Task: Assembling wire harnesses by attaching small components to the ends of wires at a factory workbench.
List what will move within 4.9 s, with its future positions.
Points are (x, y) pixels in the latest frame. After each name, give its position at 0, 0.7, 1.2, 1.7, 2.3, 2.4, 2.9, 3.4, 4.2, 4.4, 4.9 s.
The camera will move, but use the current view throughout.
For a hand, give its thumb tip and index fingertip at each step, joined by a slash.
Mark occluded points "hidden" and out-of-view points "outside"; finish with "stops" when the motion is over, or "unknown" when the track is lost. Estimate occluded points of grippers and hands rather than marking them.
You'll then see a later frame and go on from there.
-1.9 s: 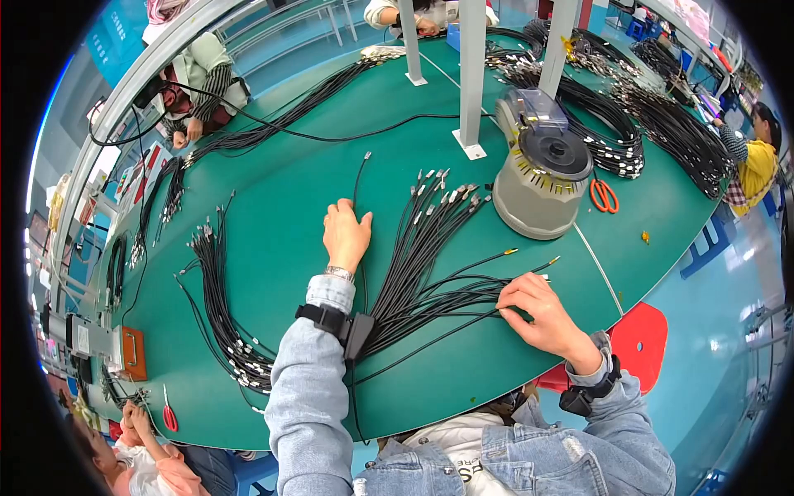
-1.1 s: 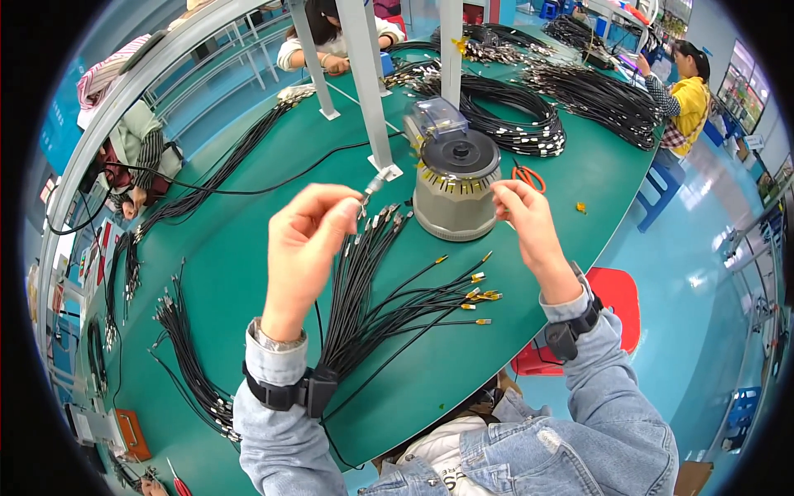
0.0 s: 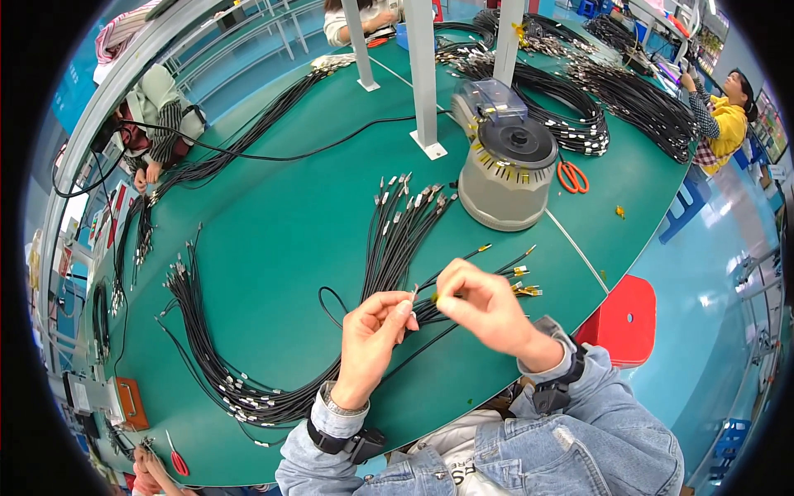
piece of yellow tape: (434, 299) (422, 307) (423, 304) (427, 306) (424, 304) (424, 303) (427, 306) (427, 306) (422, 308) (427, 305) (416, 301)
left hand: (407, 304)/(414, 299) (418, 316)/(415, 302) (419, 317)/(416, 302) (423, 318)/(419, 301) (415, 313)/(417, 298) (415, 312)/(417, 298) (418, 316)/(420, 302) (418, 316)/(420, 314) (412, 317)/(405, 314) (411, 316)/(405, 310) (402, 310)/(396, 305)
right hand: (445, 304)/(449, 305) (430, 316)/(432, 315) (429, 315)/(434, 314) (432, 312)/(435, 314) (434, 314)/(432, 311) (435, 314)/(432, 312) (435, 314)/(431, 313) (433, 314)/(431, 312) (431, 315)/(428, 310) (432, 314)/(429, 308) (425, 316)/(421, 306)

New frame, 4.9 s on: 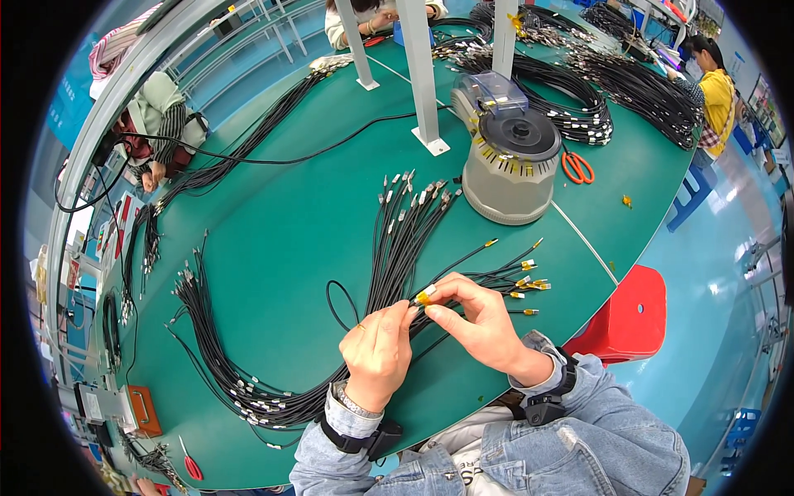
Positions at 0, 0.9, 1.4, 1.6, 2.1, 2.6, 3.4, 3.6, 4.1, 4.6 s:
black cable with metal connector: (330, 284) (332, 285) (356, 286) (372, 289) (378, 289) (396, 277) (427, 306) stops
black cable with metal connector: hidden hidden hidden hidden hidden hidden hidden hidden (373, 274) (392, 257)
piece of yellow tape: (422, 299) (423, 300) (424, 307) (424, 304) (425, 304) (521, 258) (538, 230) stops
left hand: (408, 309)/(402, 304) (411, 311)/(404, 308) (411, 313)/(414, 321) (411, 311)/(420, 323) (414, 309)/(424, 323) (378, 292)/(369, 279) (412, 335)/(404, 332) (404, 323)/(400, 317) (368, 282)/(364, 275) (389, 256)/(395, 255)
right hand: (432, 314)/(428, 304) (429, 315)/(430, 313) (431, 315)/(433, 313) (432, 314)/(434, 311) (429, 309)/(428, 305) (519, 262)/(513, 261) (464, 314)/(454, 293) (467, 326)/(455, 306) (469, 335)/(470, 319) (467, 332)/(466, 315)

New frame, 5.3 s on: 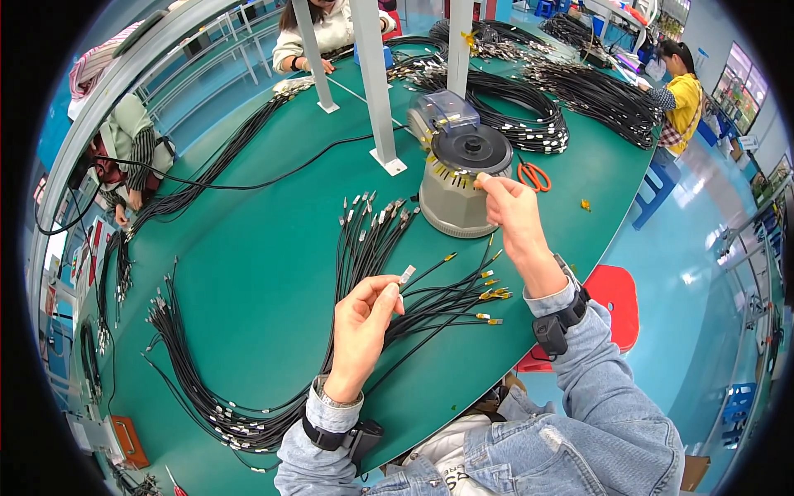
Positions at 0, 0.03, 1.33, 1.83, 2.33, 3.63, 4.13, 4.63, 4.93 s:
black cable with metal connector: (401, 283) (401, 282) (405, 291) (407, 293) (404, 293) (401, 295) (402, 298) (405, 304) (408, 305)
piece of yellow tape: (476, 182) (476, 182) (407, 287) (409, 288) (410, 296) (406, 290) (406, 291) (409, 300) (413, 299)
left hand: (395, 287)/(402, 285) (395, 287)/(403, 285) (401, 296)/(406, 288) (402, 294)/(409, 287) (398, 289)/(401, 296) (394, 295)/(397, 300) (394, 294)/(404, 305) (396, 296)/(412, 322) (401, 300)/(416, 323)
right hand: (484, 180)/(478, 190) (483, 179)/(478, 189) (412, 298)/(418, 299) (413, 297)/(420, 299) (417, 302)/(416, 303) (415, 297)/(410, 299) (416, 296)/(411, 298) (416, 298)/(415, 296) (428, 291)/(420, 295)

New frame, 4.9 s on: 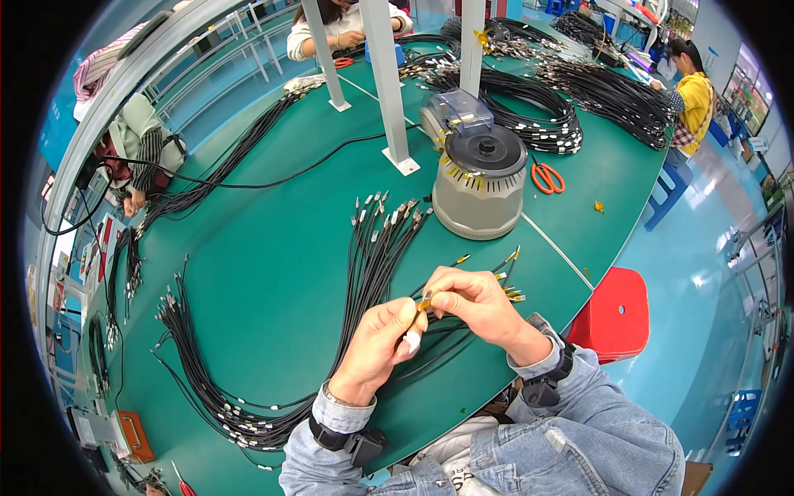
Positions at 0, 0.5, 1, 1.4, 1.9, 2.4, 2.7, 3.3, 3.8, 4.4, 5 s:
black cable with metal connector: hidden hidden (351, 265) (348, 265) (332, 284) (430, 189) (406, 306) (403, 321) stops
piece of yellow tape: hidden (476, 182) (480, 177) (463, 206) (465, 236) (465, 269) (433, 303) (406, 321) (409, 318) (412, 319) (411, 327)
left hand: (411, 304)/(426, 327) (412, 305)/(405, 285) (356, 273)/(347, 264) (347, 269)/(341, 265) (337, 231)/(343, 227) (417, 202)/(427, 199) (404, 310)/(413, 306) (397, 325)/(408, 327) (400, 326)/(413, 330) (402, 328)/(413, 331) (394, 322)/(405, 336)
right hand: (438, 296)/(430, 299) (487, 184)/(477, 190) (490, 174)/(479, 178) (472, 208)/(462, 216) (473, 238)/(465, 247) (469, 277)/(468, 280) (440, 309)/(443, 311) (414, 325)/(421, 326) (420, 323)/(426, 325) (421, 323)/(427, 326) (419, 331)/(419, 329)

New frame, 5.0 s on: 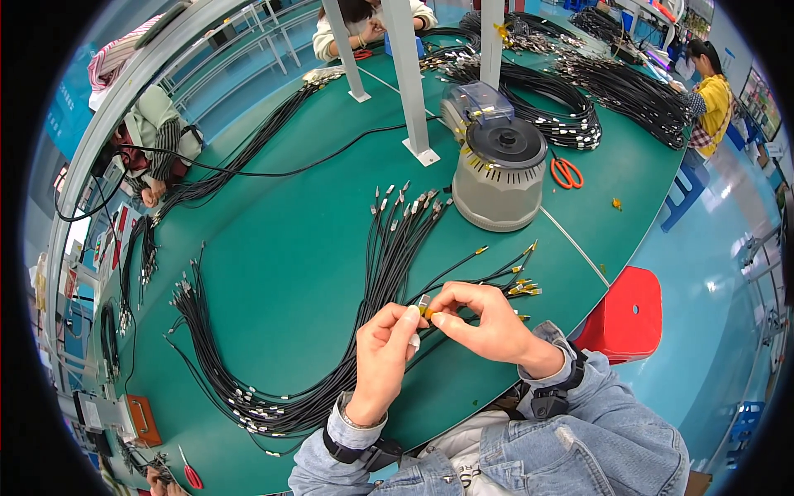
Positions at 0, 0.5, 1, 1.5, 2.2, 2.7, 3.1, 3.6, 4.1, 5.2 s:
black cable with metal connector: (419, 311) (422, 317) (421, 312) (418, 312) (422, 318) (416, 312) (416, 314) (424, 320) (433, 325) (413, 302)
left hand: (412, 310)/(422, 324) (411, 311)/(422, 331) (418, 318)/(415, 321) (412, 316)/(408, 319) (412, 315)/(423, 329) (406, 309)/(419, 326) (405, 309)/(421, 326) (416, 315)/(427, 335) (439, 326)/(431, 329) (367, 297)/(362, 284)
right hand: (437, 319)/(436, 318) (435, 319)/(429, 319) (435, 315)/(429, 316) (436, 316)/(428, 318) (435, 314)/(432, 315) (441, 306)/(435, 293) (432, 315)/(429, 310) (447, 287)/(439, 296) (448, 317)/(437, 316) (522, 272)/(520, 263)

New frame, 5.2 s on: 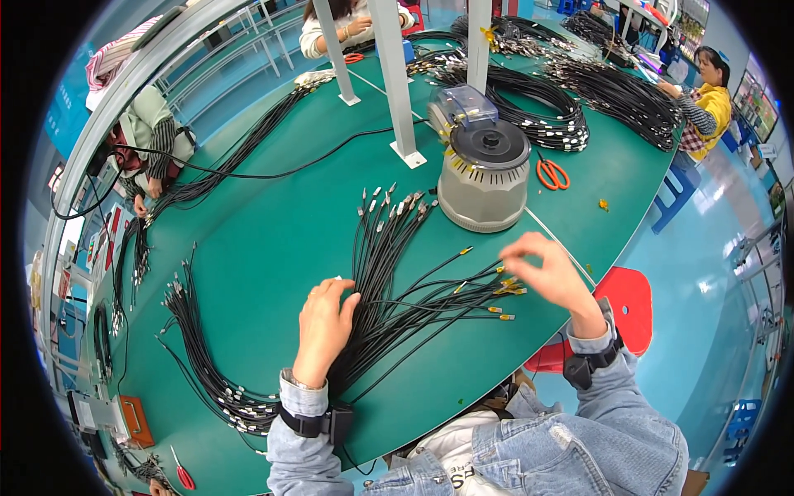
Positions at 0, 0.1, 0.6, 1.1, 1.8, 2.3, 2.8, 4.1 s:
black cable with metal connector: hidden hidden (356, 239) (365, 238) (383, 181) (410, 277) (403, 304) (406, 307)
piece of yellow tape: hidden hidden (471, 172) (472, 169) (459, 218) (434, 285) (408, 306) (412, 314)
left hand: (353, 297)/(348, 285) (354, 281)/(348, 271) (356, 246)/(348, 240) (364, 241)/(357, 239) (379, 191)/(381, 184) (407, 284)/(417, 277) (399, 306)/(406, 300) (402, 311)/(404, 315)
right hand: (506, 274)/(504, 264) (506, 221)/(501, 220) (478, 167)/(467, 176) (480, 165)/(471, 171) (463, 225)/(456, 229) (439, 293)/(440, 291) (414, 311)/(422, 313) (419, 317)/(423, 315)

